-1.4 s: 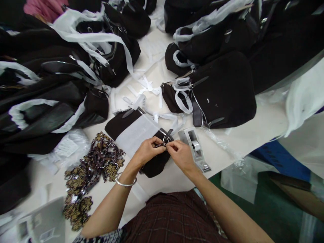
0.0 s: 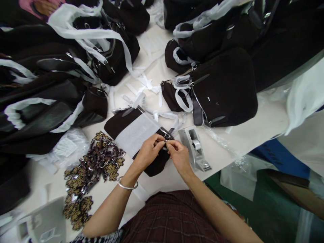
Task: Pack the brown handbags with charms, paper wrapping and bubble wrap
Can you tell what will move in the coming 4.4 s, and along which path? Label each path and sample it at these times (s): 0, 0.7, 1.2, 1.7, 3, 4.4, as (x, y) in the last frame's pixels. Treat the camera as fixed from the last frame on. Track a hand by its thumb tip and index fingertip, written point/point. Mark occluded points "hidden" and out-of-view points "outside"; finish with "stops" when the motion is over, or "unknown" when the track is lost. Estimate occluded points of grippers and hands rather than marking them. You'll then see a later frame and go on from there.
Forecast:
left hand: (163, 143)/(164, 142) (163, 144)/(165, 144) (164, 140)/(166, 142) (164, 140)/(164, 142) (163, 141)/(165, 144) (150, 136)/(152, 141)
right hand: (168, 144)/(166, 144) (168, 143)/(166, 143) (168, 142)/(167, 143) (168, 141)/(170, 141) (171, 146)/(169, 148) (185, 138)/(181, 136)

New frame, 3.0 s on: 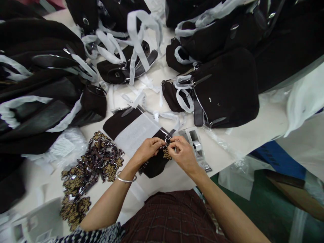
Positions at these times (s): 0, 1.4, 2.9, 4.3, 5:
gold flower charm with braided strap: (164, 153) (160, 149) (164, 145) (166, 145) (170, 144)
left hand: (164, 142)/(165, 145) (151, 137)/(152, 142) (162, 138)/(162, 139) (165, 141)/(167, 137) (175, 140)/(174, 145)
right hand: (172, 147)/(170, 149) (186, 140)/(182, 138) (169, 138)/(168, 138) (173, 141)/(171, 143) (178, 128)/(178, 130)

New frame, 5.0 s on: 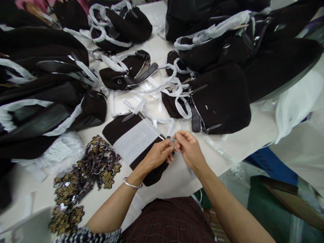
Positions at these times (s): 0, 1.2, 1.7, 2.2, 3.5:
left hand: (174, 146)/(173, 150) (167, 143)/(167, 148) (168, 146)/(168, 150) stops
right hand: (177, 134)/(177, 136) (174, 142)/(172, 141) (172, 147)/(172, 145) (170, 146)/(170, 145) (170, 147)/(169, 149)

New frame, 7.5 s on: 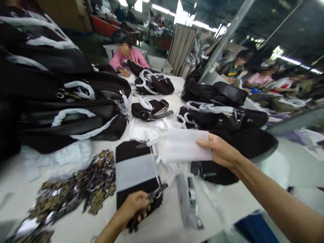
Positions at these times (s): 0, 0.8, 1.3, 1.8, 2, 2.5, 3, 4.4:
gold flower charm with braided strap: (148, 205) (145, 206) (141, 204) (143, 205) (138, 210) (126, 225) (111, 242) outside
white wrapping paper sheet: (187, 145) (128, 239) (133, 228) (125, 227) (134, 224) (139, 218) (134, 223) (132, 233)
left hand: (153, 199)/(149, 202) (151, 204)/(149, 186) (145, 208)/(139, 184) (143, 203)/(139, 189) (141, 205)/(143, 203) (136, 221)/(145, 207) (122, 215)/(125, 209) (141, 215)/(145, 204)
right hand: (199, 143)/(192, 138) (150, 207)/(148, 203) (148, 203)/(149, 198) (149, 202)/(149, 197) (147, 200)/(150, 197) (147, 198)/(149, 199) (148, 199)/(150, 198) (147, 208)/(144, 193)

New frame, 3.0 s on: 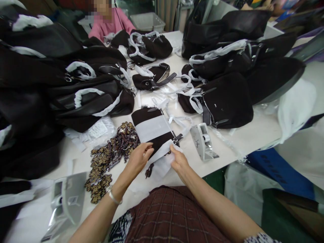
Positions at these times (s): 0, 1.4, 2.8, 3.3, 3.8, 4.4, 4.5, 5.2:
piece of clear tape: hidden hidden (211, 150) (222, 158) (196, 152) (166, 146) (166, 145) (168, 147)
left hand: (152, 152)/(153, 151) (166, 152)/(167, 147) (169, 150)/(166, 151) (169, 150)/(166, 151) (168, 150)/(165, 152) (168, 150)/(163, 153) (168, 150)/(164, 152) (165, 149)/(164, 151)
right hand: (169, 144)/(170, 144) (169, 149)/(165, 140) (215, 150)/(211, 151) (223, 158)/(220, 159) unknown

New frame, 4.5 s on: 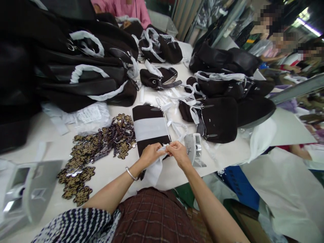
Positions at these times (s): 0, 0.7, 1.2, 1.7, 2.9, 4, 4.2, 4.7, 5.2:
white wrapping paper sheet: (157, 162) (156, 161) (159, 167) (159, 163) (143, 165) (149, 162) (149, 163) stops
piece of clear tape: hidden hidden hidden hidden hidden (204, 153) (207, 161) (209, 167) (193, 188)
left hand: (166, 152)/(160, 153) (164, 151)/(161, 151) (167, 155)/(167, 142) (163, 151)/(161, 141) (141, 170)/(143, 164) (140, 172)/(139, 171) (141, 173)/(139, 172) (138, 171)/(137, 167) (136, 172)/(138, 166)
right hand: (167, 147)/(171, 147) (167, 149)/(170, 157) (167, 146)/(170, 154) (164, 158)/(163, 160) (147, 163)/(143, 157) (203, 155)/(200, 155) (208, 160)/(206, 161) (212, 166)/(210, 165) (193, 179)/(194, 182)

